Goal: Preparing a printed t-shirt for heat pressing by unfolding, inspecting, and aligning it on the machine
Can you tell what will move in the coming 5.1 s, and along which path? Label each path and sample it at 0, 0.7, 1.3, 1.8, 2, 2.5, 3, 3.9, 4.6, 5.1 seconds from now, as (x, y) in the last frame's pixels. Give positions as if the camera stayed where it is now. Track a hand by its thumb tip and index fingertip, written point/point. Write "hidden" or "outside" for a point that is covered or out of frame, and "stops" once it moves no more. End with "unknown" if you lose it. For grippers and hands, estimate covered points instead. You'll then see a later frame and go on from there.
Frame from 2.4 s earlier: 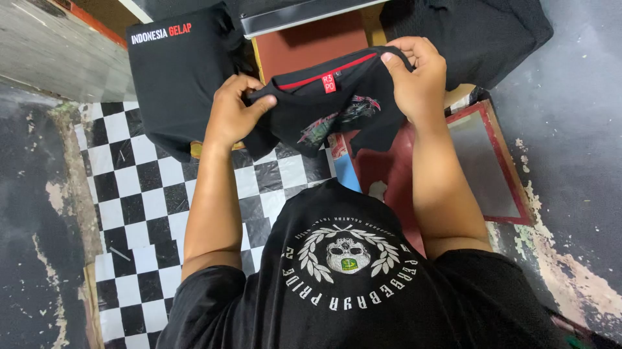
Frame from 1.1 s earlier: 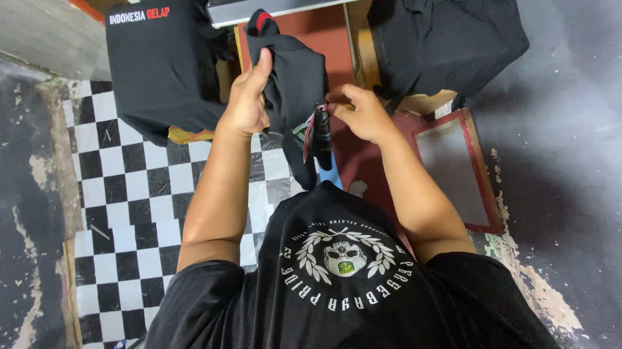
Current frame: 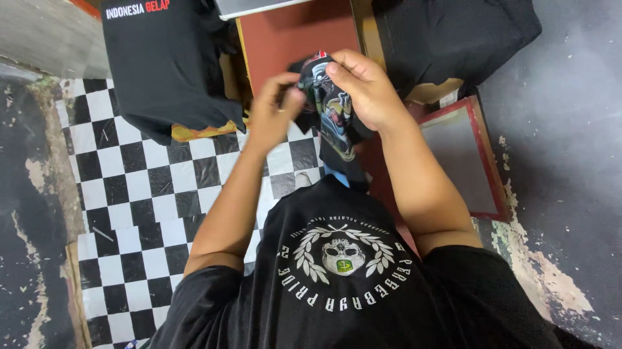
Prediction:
black Metallica print t-shirt: (328, 109) (324, 101) (351, 106) (338, 105) (335, 112) (333, 112) (327, 111) (329, 118) (330, 115) (328, 111)
left hand: (299, 93)/(298, 78) (291, 57)/(293, 70) (334, 92)/(332, 77) (309, 78)/(312, 83) (322, 92)/(324, 94) (300, 77)/(305, 84) (315, 85)/(318, 83) (313, 88)/(312, 90) (308, 89)/(304, 96) (295, 78)/(294, 94)
right hand: (328, 67)/(322, 71) (354, 90)/(355, 92) (352, 70)/(354, 75) (353, 74)/(370, 66) (349, 75)/(372, 76) (349, 76)/(356, 74) (334, 93)/(337, 62) (333, 86)/(334, 89) (341, 74)/(345, 79) (347, 73)/(351, 79)

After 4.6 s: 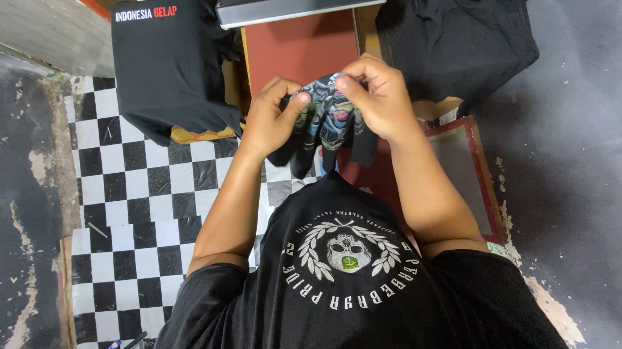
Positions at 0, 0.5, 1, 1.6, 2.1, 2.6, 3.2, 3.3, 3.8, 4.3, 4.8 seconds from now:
left hand: (305, 93)/(301, 99) (293, 81)/(292, 97) (293, 84)/(293, 95) (292, 80)/(291, 77) (291, 74)/(293, 82) (316, 87)/(308, 92) (309, 81)/(307, 90) (308, 80)/(306, 85) (309, 88)/(310, 82) (305, 87)/(307, 84) (320, 103)/(313, 96)
right hand: (338, 80)/(342, 85) (343, 79)/(348, 86) (344, 81)/(350, 88) (333, 85)/(334, 88) (337, 83)/(343, 82) (339, 85)/(346, 85) (339, 84)/(341, 85) (337, 84)/(338, 88) (330, 93)/(331, 92) (331, 104)/(334, 83) (341, 94)/(348, 85)

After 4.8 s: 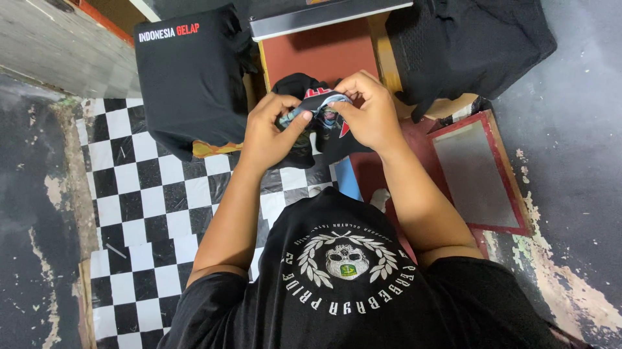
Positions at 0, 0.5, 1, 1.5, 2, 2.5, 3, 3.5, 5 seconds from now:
black Metallica print t-shirt: (318, 119) (317, 125) (313, 126) (316, 126) (316, 133) (321, 128) (320, 130) (321, 123) (313, 122)
left hand: (308, 113)/(301, 106) (301, 105)/(298, 98) (294, 96)/(295, 94) (301, 93)/(303, 96) (306, 108)/(301, 100) (309, 113)/(301, 111) (306, 118)/(300, 116) (299, 110)/(294, 110) (279, 106)/(279, 88)
right hand: (330, 103)/(335, 95) (328, 103)/(336, 94) (323, 112)/(324, 96) (329, 106)/(331, 93) (326, 109)/(331, 108) (334, 98)/(340, 99) (338, 91)/(340, 96) (347, 89)/(353, 94) (341, 98)/(341, 83)

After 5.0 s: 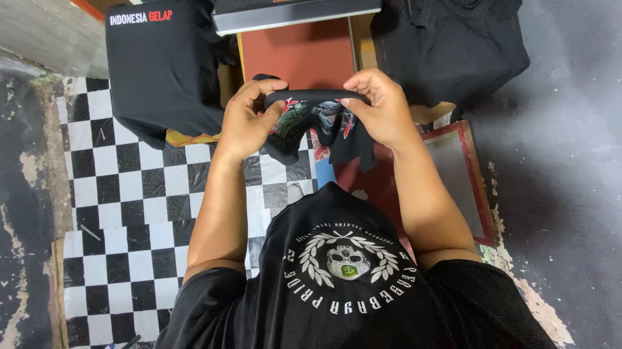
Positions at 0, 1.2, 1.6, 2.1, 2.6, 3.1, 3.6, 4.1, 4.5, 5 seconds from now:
left hand: (281, 102)/(282, 84) (284, 93)/(277, 97) (278, 90)/(274, 98) (264, 85)/(271, 100) (260, 87)/(269, 100) (268, 93)/(273, 98) (271, 94)/(275, 96) (272, 94)/(276, 97) (279, 93)/(280, 93) (278, 92)/(280, 94)
right hand: (343, 98)/(346, 84) (343, 89)/(341, 93) (342, 101)/(342, 100) (345, 89)/(345, 91) (344, 90)/(344, 92) (345, 90)/(345, 92) (347, 93)/(346, 91) (348, 94)/(348, 91) (341, 90)/(343, 88) (342, 90)/(343, 89)

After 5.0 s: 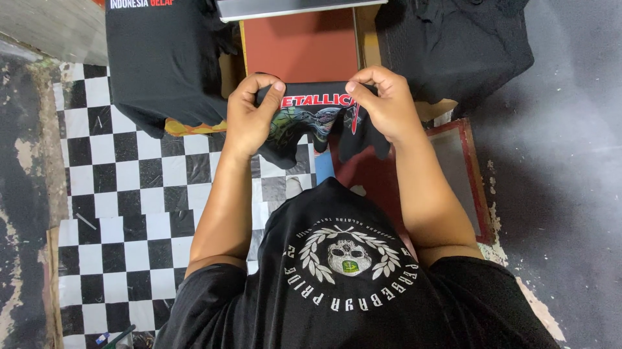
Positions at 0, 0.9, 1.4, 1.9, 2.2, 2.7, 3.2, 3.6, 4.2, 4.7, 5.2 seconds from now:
black Metallica print t-shirt: (313, 118) (305, 120) (304, 119) (310, 122) (306, 120) (309, 118) (311, 123) (313, 127) (318, 123) (328, 117) (330, 112)
left hand: (281, 85)/(283, 87) (279, 79)/(279, 82) (276, 79)/(278, 85) (282, 85)/(279, 92) (271, 81)/(271, 93) (279, 97)/(272, 98) (282, 102)/(280, 104) (283, 108)/(280, 104) (286, 93)/(283, 100) (294, 90)/(295, 89) (293, 81)/(292, 85)
right hand: (346, 85)/(347, 83) (334, 92)/(337, 99) (334, 101)/(336, 100) (340, 93)/(337, 91) (337, 98)/(335, 81) (335, 95)/(343, 96) (339, 97)/(345, 91) (344, 97)/(348, 98) (350, 94)/(357, 101) (364, 81)/(370, 87) (363, 78)/(367, 80)

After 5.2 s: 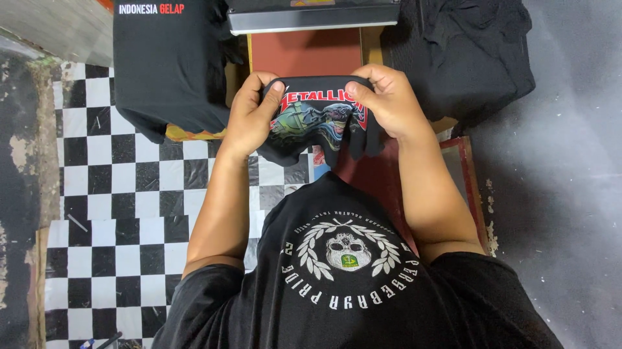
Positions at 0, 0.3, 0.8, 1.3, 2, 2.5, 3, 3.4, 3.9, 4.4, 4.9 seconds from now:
black Metallica print t-shirt: (315, 116) (316, 115) (308, 122) (311, 129) (312, 128) (300, 120) (290, 110) (300, 116) (320, 128) (313, 121) (316, 121)
left hand: (279, 85)/(279, 90) (279, 80)/(280, 88) (291, 83)/(297, 88) (298, 94)/(292, 105) (305, 97)/(300, 103) (275, 78)/(269, 90) (238, 61)/(240, 74) (259, 78)/(258, 81) (302, 87)/(308, 93) (295, 76)/(297, 88) (296, 74)/(296, 89)
right hand: (347, 86)/(350, 88) (348, 83)/(350, 83) (321, 107)/(328, 102) (315, 100)/(320, 101) (314, 108)/(322, 110) (318, 107)/(321, 105) (322, 107)/(322, 104) (325, 98)/(327, 96) (318, 118)/(325, 107) (326, 107)/(333, 104) (324, 109)/(332, 102)

